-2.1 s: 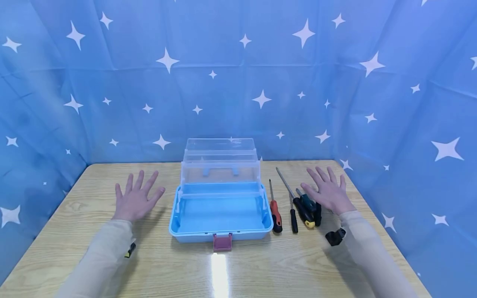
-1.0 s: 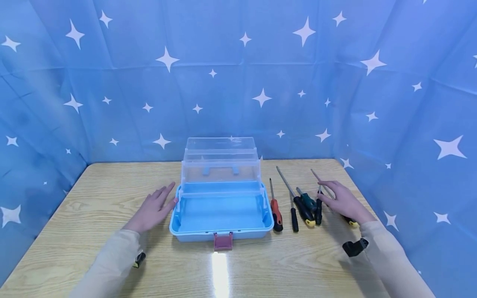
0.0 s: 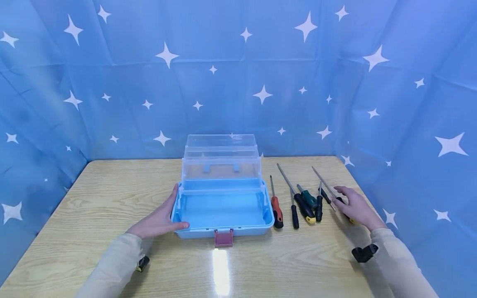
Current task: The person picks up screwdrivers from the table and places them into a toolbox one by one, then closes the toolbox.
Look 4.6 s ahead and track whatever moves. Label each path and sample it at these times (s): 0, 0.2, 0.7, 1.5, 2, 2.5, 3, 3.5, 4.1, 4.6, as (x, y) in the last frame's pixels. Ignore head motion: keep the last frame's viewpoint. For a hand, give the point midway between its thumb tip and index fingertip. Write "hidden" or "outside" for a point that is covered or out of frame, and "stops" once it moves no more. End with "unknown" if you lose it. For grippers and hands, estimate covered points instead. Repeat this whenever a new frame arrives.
long thin screwdriver with slim black and yellow handle: (332, 193) (332, 193) (333, 194) (333, 194) (333, 194) (334, 192) (333, 189) (330, 185) (328, 182) (323, 180)
right hand: (339, 193) (341, 194) (343, 197) (346, 203) (347, 202) (348, 201) (348, 198) (347, 194) (344, 190) (340, 188)

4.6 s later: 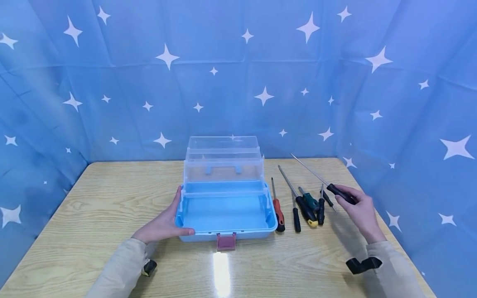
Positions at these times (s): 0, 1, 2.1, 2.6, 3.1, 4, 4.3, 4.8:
long thin screwdriver with slim black and yellow handle: (325, 183) (311, 184) (285, 190) (277, 191) (270, 194) (253, 203) (246, 205) (238, 206)
right hand: (342, 191) (332, 193) (308, 195) (301, 197) (294, 200) (277, 206) (271, 208) (263, 208)

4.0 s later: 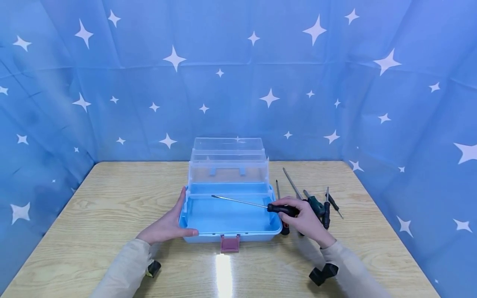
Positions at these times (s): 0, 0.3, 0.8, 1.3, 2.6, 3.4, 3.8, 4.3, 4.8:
long thin screwdriver with slim black and yellow handle: (257, 205) (251, 207) (243, 208) (234, 211) (231, 223) (230, 229) stops
right hand: (282, 209) (276, 210) (268, 210) (260, 213) (254, 222) (261, 216) (270, 212) (280, 211) (288, 212)

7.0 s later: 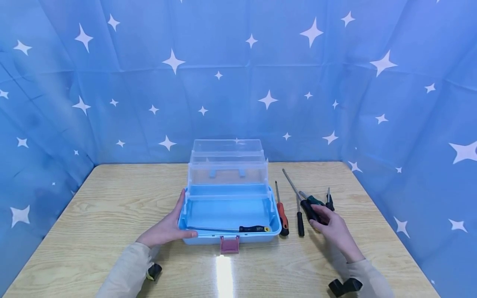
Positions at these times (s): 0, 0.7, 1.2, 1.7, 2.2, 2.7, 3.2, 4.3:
long screwdriver with thick black and yellow handle: (300, 199) (301, 199) (300, 199) (301, 199) (304, 199) (305, 198) (307, 194) (311, 192)
right hand: (318, 213) (314, 212) (314, 212) (318, 210) (320, 209) (322, 208) (326, 206) (331, 203)

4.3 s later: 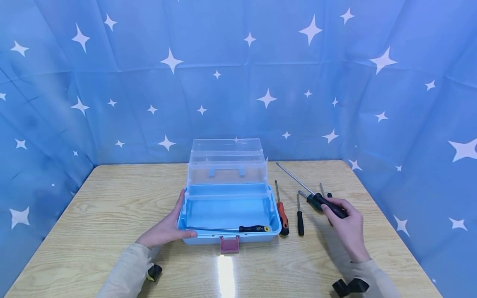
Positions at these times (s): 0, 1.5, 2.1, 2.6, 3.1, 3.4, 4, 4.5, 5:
long screwdriver with thick black and yellow handle: (311, 191) (304, 191) (295, 196) (287, 199) (279, 200) (276, 202) (270, 205) (262, 208) (255, 209)
right hand: (331, 202) (328, 200) (319, 204) (311, 206) (304, 208) (301, 208) (294, 211) (286, 213) (281, 213)

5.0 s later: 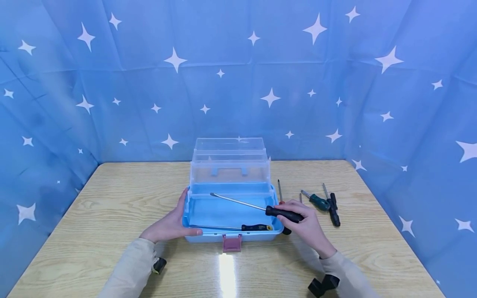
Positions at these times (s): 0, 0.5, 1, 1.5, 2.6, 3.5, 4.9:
long screwdriver with thick black and yellow handle: (258, 208) (251, 208) (242, 208) (236, 211) (231, 215) stops
right hand: (283, 213) (277, 212) (266, 211) (258, 212) (253, 213) (279, 201) (289, 207)

